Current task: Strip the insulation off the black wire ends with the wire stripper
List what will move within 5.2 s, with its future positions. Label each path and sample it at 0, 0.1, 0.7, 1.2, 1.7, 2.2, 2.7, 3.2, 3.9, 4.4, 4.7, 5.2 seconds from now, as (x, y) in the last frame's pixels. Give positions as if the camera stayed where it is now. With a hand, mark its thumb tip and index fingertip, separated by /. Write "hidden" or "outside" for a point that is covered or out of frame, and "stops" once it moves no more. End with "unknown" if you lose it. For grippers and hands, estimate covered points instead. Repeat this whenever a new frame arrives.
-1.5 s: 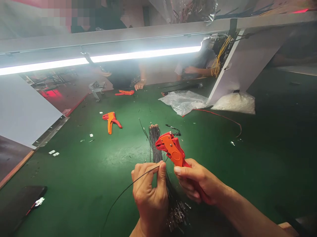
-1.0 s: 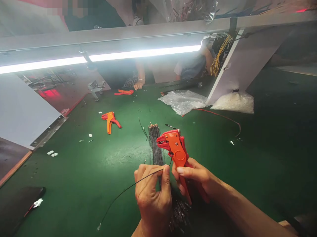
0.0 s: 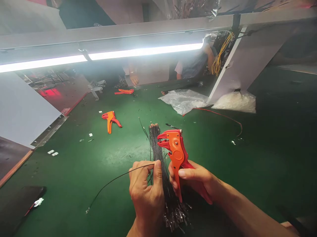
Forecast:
orange and red wire stripper: (177, 155) (178, 156) (181, 166) (180, 171) (181, 171) (183, 170) (180, 180) (179, 175) (178, 174) (180, 172) stops
single black wire with metal terminal: (127, 173) (126, 173) (126, 157) (126, 157) (128, 157) (129, 158) (118, 161) (128, 158) (129, 159) (133, 159) stops
left hand: (156, 164)/(160, 172) (156, 165)/(160, 172) (139, 155)/(144, 166) (140, 156)/(146, 168) (142, 156)/(147, 169) (142, 157)/(147, 166) (144, 154)/(147, 167) (137, 151)/(143, 157) (141, 151)/(146, 156) (147, 154)/(149, 161) (148, 154)/(149, 168) (148, 155)/(149, 165)
right hand: (179, 174)/(173, 178) (180, 176)/(172, 178) (193, 193)/(178, 191) (192, 200)/(177, 195) (190, 198)/(180, 196) (190, 197)/(185, 197) (196, 213)/(180, 208) (192, 205)/(176, 199) (189, 202)/(174, 196) (187, 198)/(177, 195) (186, 197)/(179, 198) (184, 197)/(184, 202)

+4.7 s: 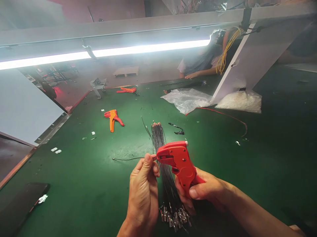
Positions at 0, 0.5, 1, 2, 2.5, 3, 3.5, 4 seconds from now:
orange and red wire stripper: (185, 171) (185, 171) (182, 171) (184, 173) (185, 176) (188, 174) (187, 166) (188, 144)
left hand: (152, 154)/(153, 167) (153, 154)/(153, 165) (153, 154)/(153, 164) (149, 152)/(152, 160) (152, 154)/(151, 167) (151, 155)/(153, 171) (147, 154)/(150, 168) (168, 164)/(170, 176)
right hand: (192, 198)/(184, 198) (190, 197)/(189, 202) (193, 202)/(181, 197) (202, 207)/(178, 198) (195, 202)/(183, 202) (192, 200)/(193, 204) (200, 198)/(171, 170) (181, 165)/(171, 162)

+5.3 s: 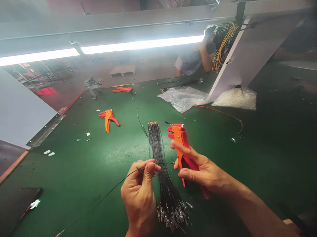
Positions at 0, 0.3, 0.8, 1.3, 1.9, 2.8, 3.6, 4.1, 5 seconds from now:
orange and red wire stripper: (182, 147) (183, 151) (179, 157) (176, 159) (174, 162) (182, 155) (180, 170) (182, 172) (182, 172)
single black wire with metal terminal: (125, 178) (128, 187) (143, 197) (150, 202) (156, 203) (124, 187) (107, 175) (109, 170) (102, 168)
left hand: (152, 162)/(154, 164) (145, 167)/(149, 166) (152, 170)/(157, 169) (159, 171)/(165, 171) (162, 171)/(167, 172) (148, 167)/(153, 168) (137, 158)/(142, 161) (139, 159)/(144, 164) (141, 157)/(145, 170)
right hand: (179, 172)/(171, 142) (191, 177)/(175, 151) (186, 185)/(175, 172) (185, 189)/(174, 178) (179, 180)/(167, 177) (186, 175)/(174, 171) (189, 197)/(174, 188) (189, 197)/(181, 197) (194, 199)/(178, 194)

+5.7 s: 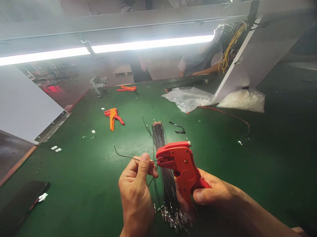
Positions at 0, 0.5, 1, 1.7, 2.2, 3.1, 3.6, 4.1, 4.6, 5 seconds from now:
orange and red wire stripper: (187, 175) (185, 149) (185, 149) (196, 139) (187, 145) (188, 146) (187, 153) (188, 161) (191, 171) (191, 171)
single black wire with metal terminal: (133, 158) (143, 162) (140, 165) (132, 190) (140, 173) (141, 173) (130, 182) (136, 204) (131, 189) (161, 209)
left hand: (146, 153)/(150, 167) (160, 158)/(165, 176) (170, 164)/(173, 178) (171, 173)/(179, 179) (170, 167)/(173, 176) (164, 164)/(169, 171) (156, 166)/(160, 171) (157, 173)/(163, 176) (147, 171)/(154, 172) (168, 179)/(173, 180)
right hand: (198, 201)/(182, 195) (184, 164)/(174, 156) (181, 168)/(180, 173) (189, 155)/(185, 156) (180, 164)/(176, 164) (181, 166)/(174, 145) (194, 171)/(178, 153) (199, 190)/(181, 177) (202, 202)/(182, 187) (200, 202)/(182, 185)

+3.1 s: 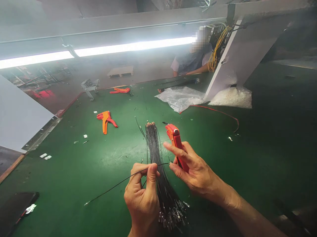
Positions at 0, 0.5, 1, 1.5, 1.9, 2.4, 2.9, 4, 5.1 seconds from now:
orange and red wire stripper: (177, 146) (176, 153) (177, 161) (181, 171) (180, 170) (179, 174) (178, 176) (180, 174) (181, 182)
single black wire with metal terminal: (130, 176) (118, 186) (123, 208) (118, 193) (148, 212) (171, 208) (173, 209) (114, 183) (125, 172)
left hand: (154, 166)/(158, 172) (145, 168)/(149, 173) (146, 175)/(151, 178) (136, 174)/(141, 175) (157, 180)/(161, 181) (170, 187)/(174, 189) (177, 191)/(176, 194) (137, 167)/(142, 176) (144, 161)/(147, 172)
right hand: (172, 166)/(164, 146) (182, 171)/(168, 154) (187, 189)/(171, 177) (190, 201)/(172, 187) (188, 201)/(171, 186) (182, 202)/(172, 195) (184, 198)/(175, 199) (188, 196)/(173, 193) (190, 212)/(178, 209)

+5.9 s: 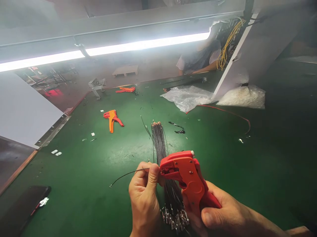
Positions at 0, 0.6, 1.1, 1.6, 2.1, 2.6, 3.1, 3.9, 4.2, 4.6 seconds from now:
single black wire with metal terminal: (136, 171) (138, 172) (138, 172) (134, 173) (131, 169) (141, 166) (138, 167) (133, 170) stops
left hand: (156, 164)/(158, 178) (156, 165)/(159, 180) (158, 165)/(162, 180) (156, 167)/(160, 179) (157, 160)/(156, 172) (160, 159)/(159, 182) (161, 161)/(159, 176) (160, 166)/(159, 181) (161, 165)/(159, 183) (160, 165)/(160, 185)
right hand: (204, 220)/(187, 215) (205, 213)/(189, 205) (206, 211)/(200, 214) (215, 217)/(198, 218) (217, 229)/(191, 218) (211, 227)/(193, 217) (206, 218)/(191, 211) (208, 210)/(199, 216) (210, 204)/(201, 222) (212, 211)/(208, 225)

